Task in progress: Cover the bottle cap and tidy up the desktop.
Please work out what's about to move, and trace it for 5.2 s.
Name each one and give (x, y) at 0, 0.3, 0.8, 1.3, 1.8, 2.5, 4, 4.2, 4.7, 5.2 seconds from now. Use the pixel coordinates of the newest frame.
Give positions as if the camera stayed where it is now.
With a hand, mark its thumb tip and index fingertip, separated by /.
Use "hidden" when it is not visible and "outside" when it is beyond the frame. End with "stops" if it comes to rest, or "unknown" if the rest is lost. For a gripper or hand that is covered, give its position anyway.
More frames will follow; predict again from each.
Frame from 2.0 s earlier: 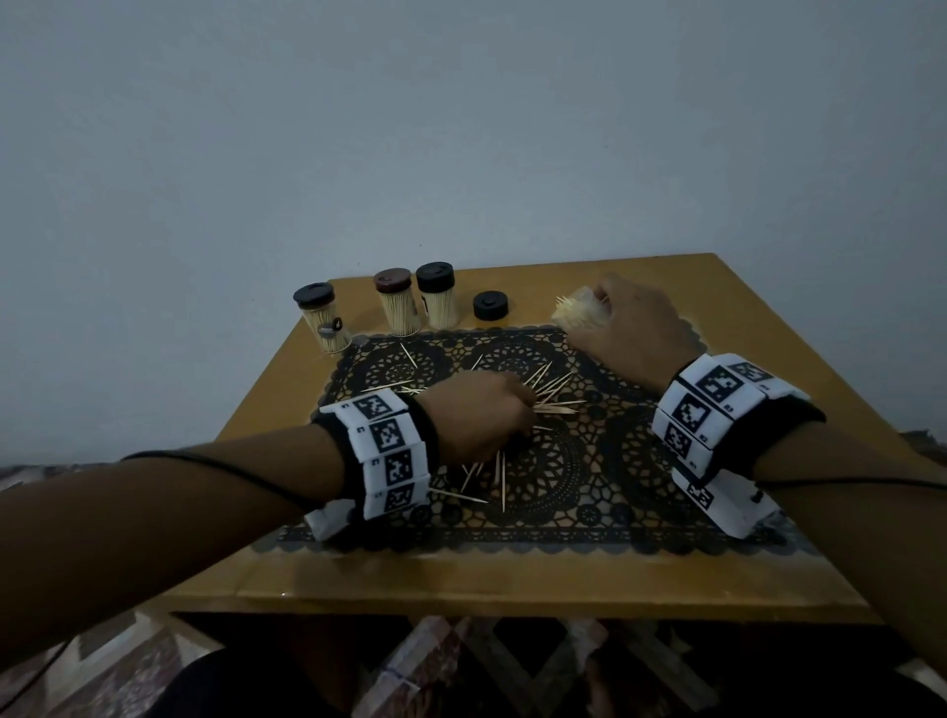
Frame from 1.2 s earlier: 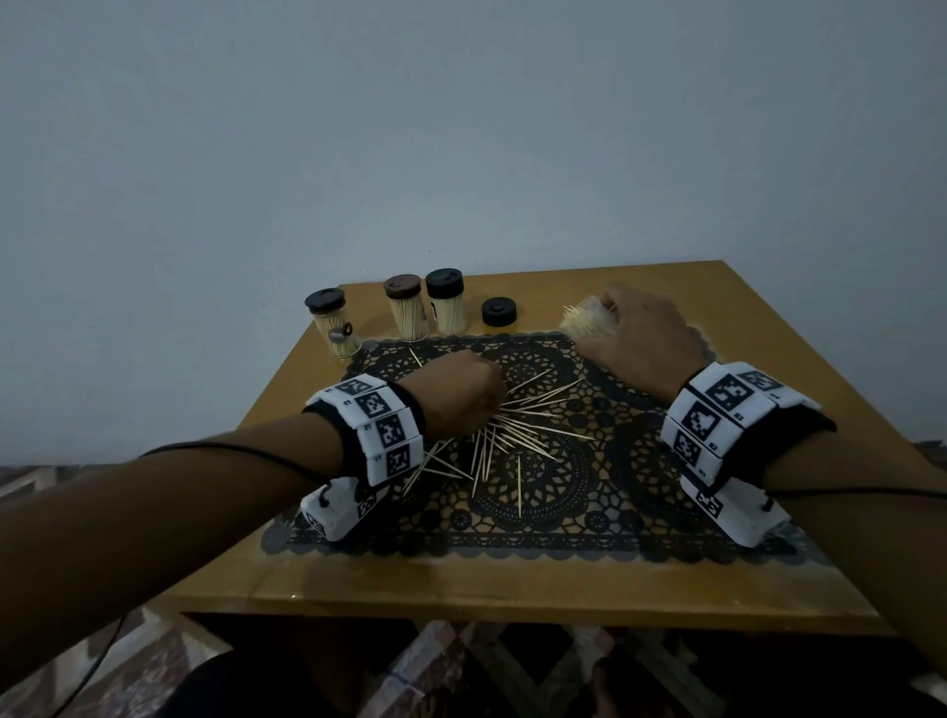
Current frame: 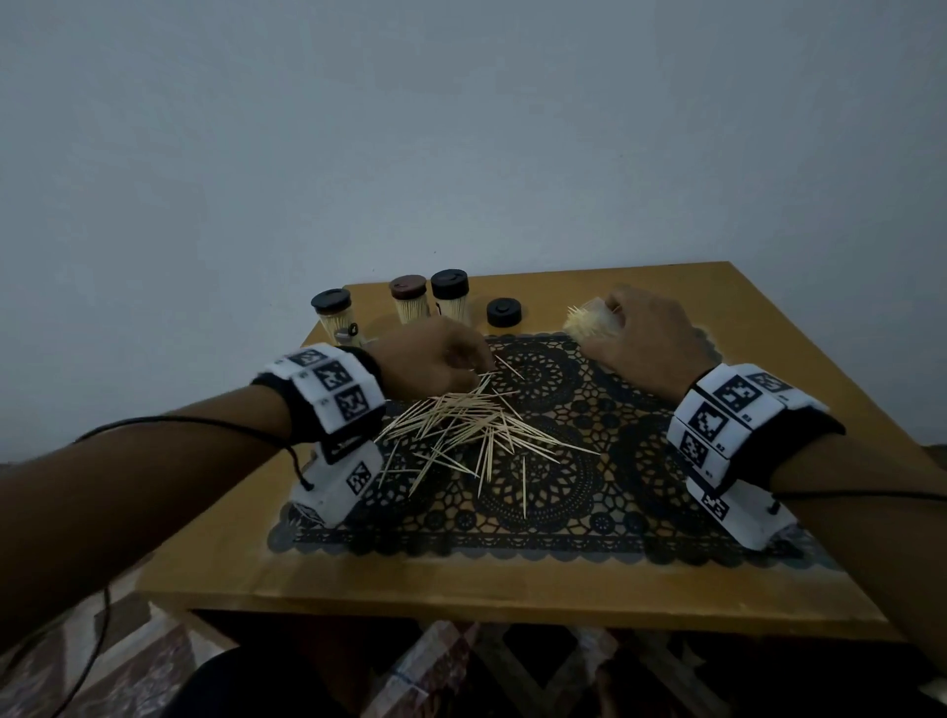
clear open toothpick bottle: (595, 320) (594, 322) (588, 327) (566, 369) (565, 372) (563, 371) (560, 373) (561, 368) stops
bunch of loose wooden toothpicks: (471, 420) (475, 420) (479, 423) (484, 414) (502, 399) (510, 401) (510, 422) (509, 417) (504, 410) (505, 411)
left hand: (482, 380)/(495, 367) (464, 454)/(455, 369) (463, 432)/(473, 398) (461, 410)/(464, 412) (509, 373)/(500, 383) (510, 363)/(520, 330) (532, 405)/(544, 387) (512, 395)/(536, 355) (492, 397)/(530, 364) (473, 398)/(487, 383)
right hand: (574, 338)/(600, 323) (575, 341)/(601, 323) (571, 350)/(592, 327) (559, 397)/(554, 357) (558, 398)/(553, 361) (552, 400)/(551, 361) (558, 398)/(546, 359) (549, 394)/(543, 355) (546, 396)/(540, 355) (545, 388)/(546, 353)

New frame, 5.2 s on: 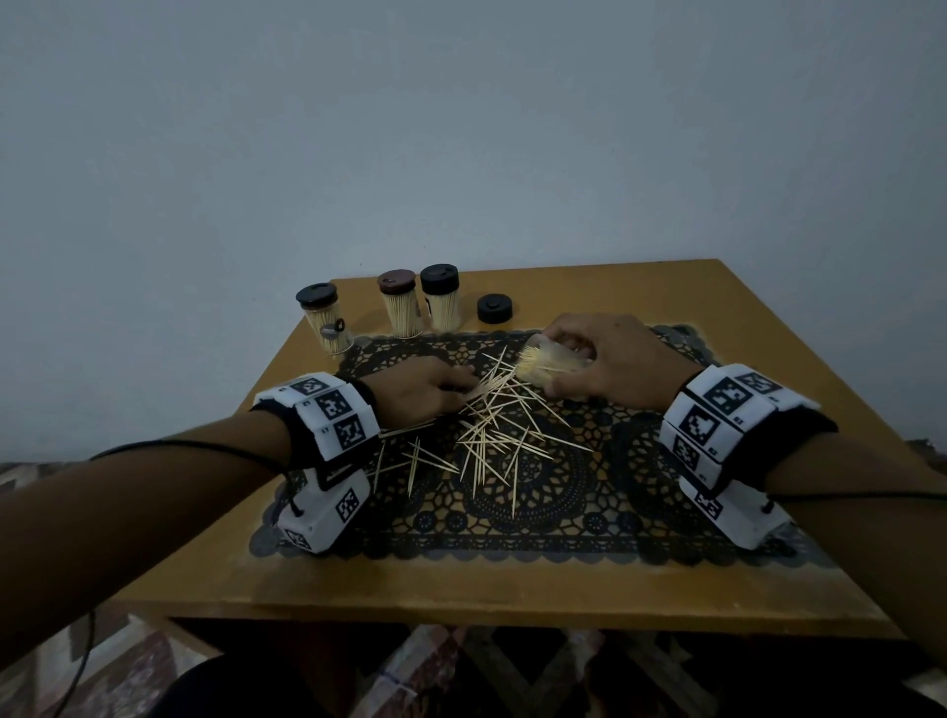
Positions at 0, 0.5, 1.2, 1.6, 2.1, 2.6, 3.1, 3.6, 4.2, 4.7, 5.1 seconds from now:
left hand: (463, 396)/(478, 380) (500, 376)/(523, 344) (499, 444)/(490, 390) (487, 427)/(479, 404) (484, 416)/(485, 403) (469, 416)/(472, 405) (469, 401)/(468, 409) (491, 379)/(488, 379) (494, 356)/(502, 335) (515, 380)/(509, 307) (511, 387)/(535, 357)

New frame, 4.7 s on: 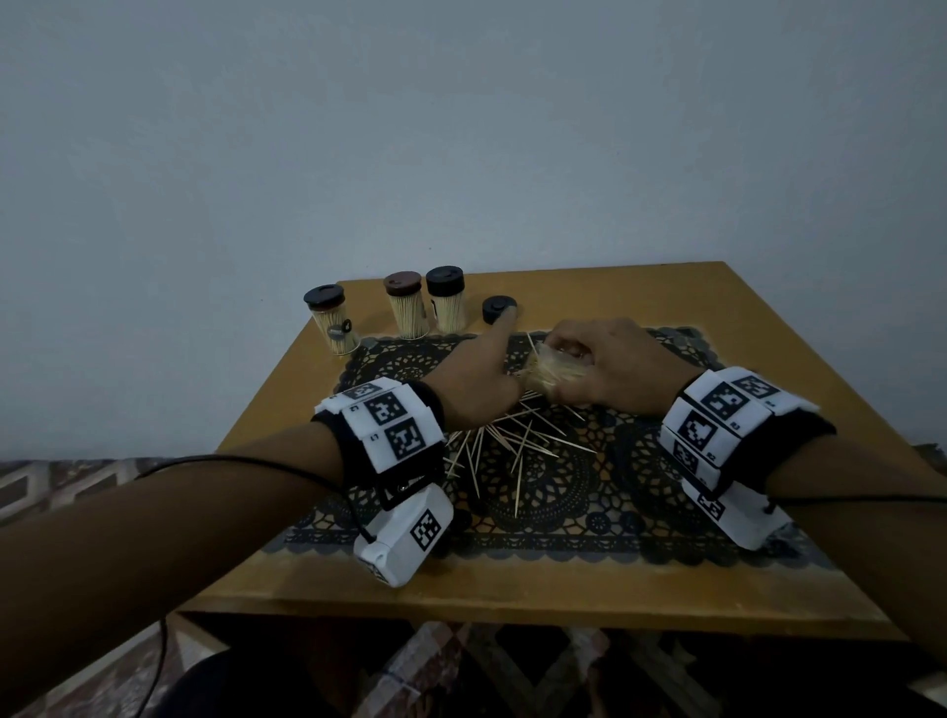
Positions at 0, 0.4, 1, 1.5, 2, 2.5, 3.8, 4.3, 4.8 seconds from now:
bunch of loose wooden toothpicks: (511, 417) (511, 415) (487, 413) (471, 415) (475, 413) (482, 408) (492, 411) (490, 414) (506, 412)
left hand: (520, 381)/(515, 308) (515, 387)/(540, 358) (464, 361)/(494, 336) (415, 435)/(415, 412) (418, 408)/(410, 410) (441, 385)/(427, 387) (487, 355)/(498, 337) (445, 355)/(459, 349) (513, 431)/(484, 418)

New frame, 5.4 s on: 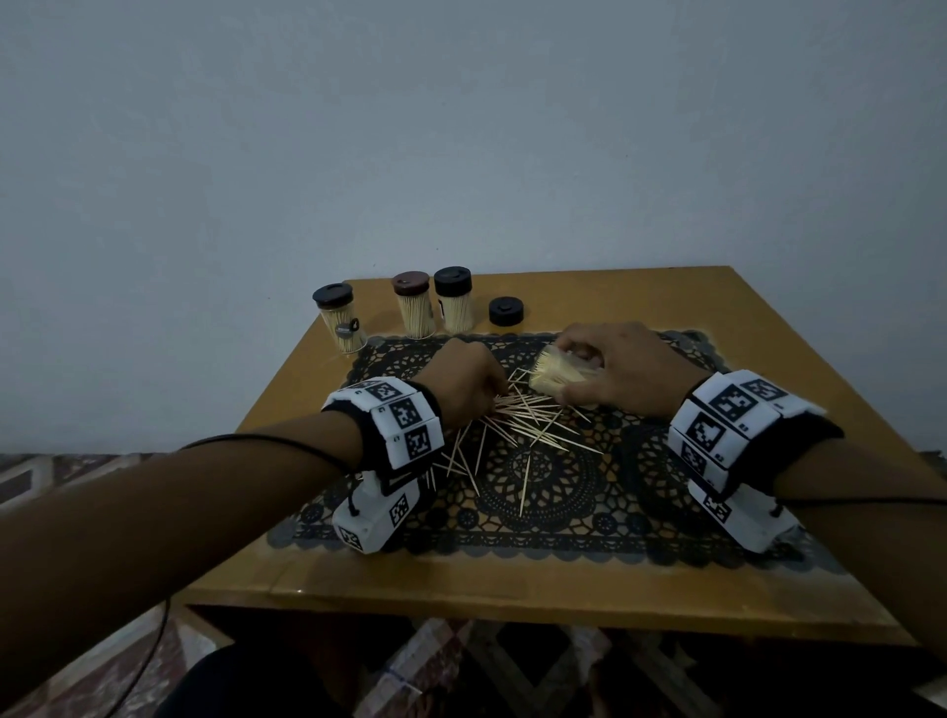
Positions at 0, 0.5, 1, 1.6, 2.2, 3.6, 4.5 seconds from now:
bunch of loose wooden toothpicks: (513, 413) (509, 407) (513, 407) (530, 414) (537, 417) (524, 403) (528, 414)
left hand: (493, 393)/(509, 384) (500, 378)/(500, 365) (504, 387)/(494, 366) (519, 427)/(515, 397) (527, 415)/(536, 402) (529, 363)/(532, 355) (522, 396)/(549, 339)

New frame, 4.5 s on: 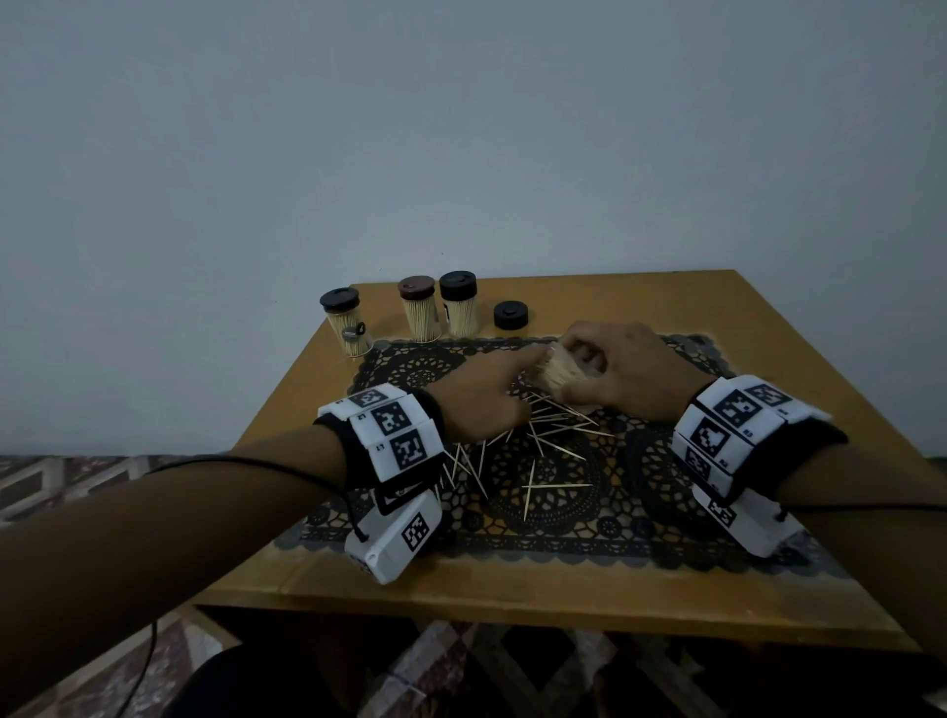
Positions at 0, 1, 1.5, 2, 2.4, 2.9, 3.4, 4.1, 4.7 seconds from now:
clear open toothpick bottle: (567, 370) (565, 379) (562, 385) (564, 383) (564, 378) (575, 364) (594, 332) (590, 337) (578, 349)
bunch of loose wooden toothpicks: (533, 417) (525, 419) (528, 422) (525, 423) (536, 426) (528, 425) (542, 430) (538, 440) (536, 430)
left hand: (526, 400)/(553, 343) (509, 401)/(531, 382) (526, 413)/(553, 379) (520, 409)/(548, 365) (530, 434)/(543, 389) (493, 383)/(512, 340) (539, 427)/(549, 415) (518, 444)/(532, 426) (522, 418)/(511, 418)
right hand: (553, 396)/(558, 361) (557, 406)/(548, 364) (555, 411)/(543, 372) (555, 408)/(543, 367) (554, 401)/(546, 365) (564, 383)/(570, 351) (578, 347)/(599, 325) (576, 354)/(592, 328) (567, 368)/(578, 339)

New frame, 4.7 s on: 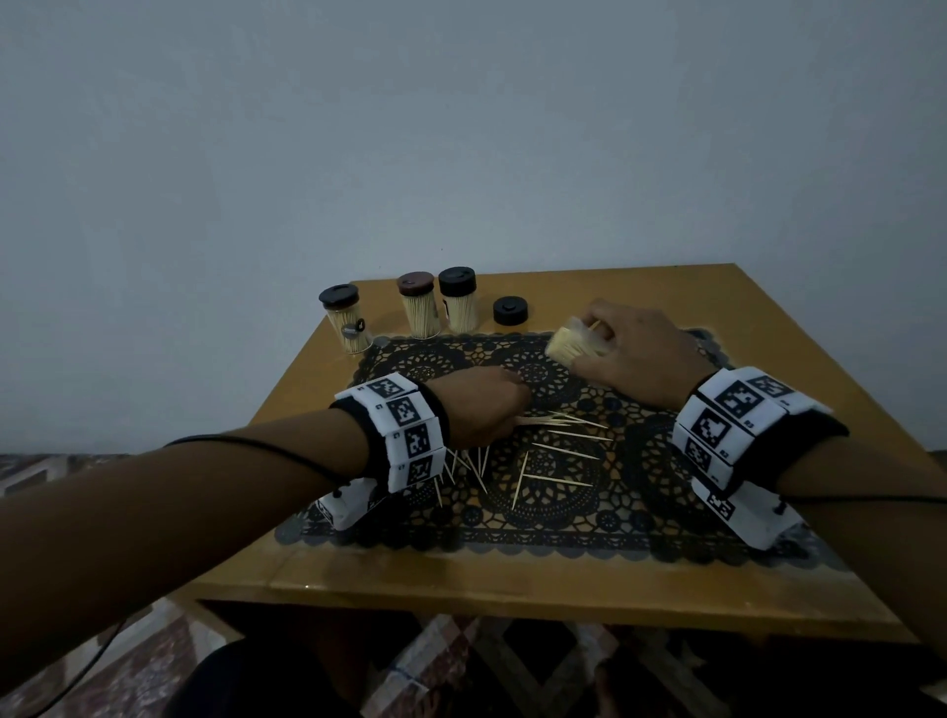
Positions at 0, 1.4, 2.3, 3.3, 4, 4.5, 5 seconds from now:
clear open toothpick bottle: (577, 343) (567, 377) (567, 366) (563, 370) (582, 339) stops
bunch of loose wooden toothpicks: (536, 425) (517, 413) (519, 420) (518, 426) (545, 438) (543, 447) (574, 464)
left hand: (521, 413)/(510, 413) (511, 379)/(520, 357) (505, 372)/(513, 347) (500, 376)/(533, 352) (552, 432)/(565, 428) (508, 475)/(583, 422) (559, 452)/(566, 444)
right hand: (566, 363)/(577, 334) (557, 402)/(550, 363) (558, 391)/(556, 350) (556, 394)/(550, 353) (571, 359)/(582, 328) stops

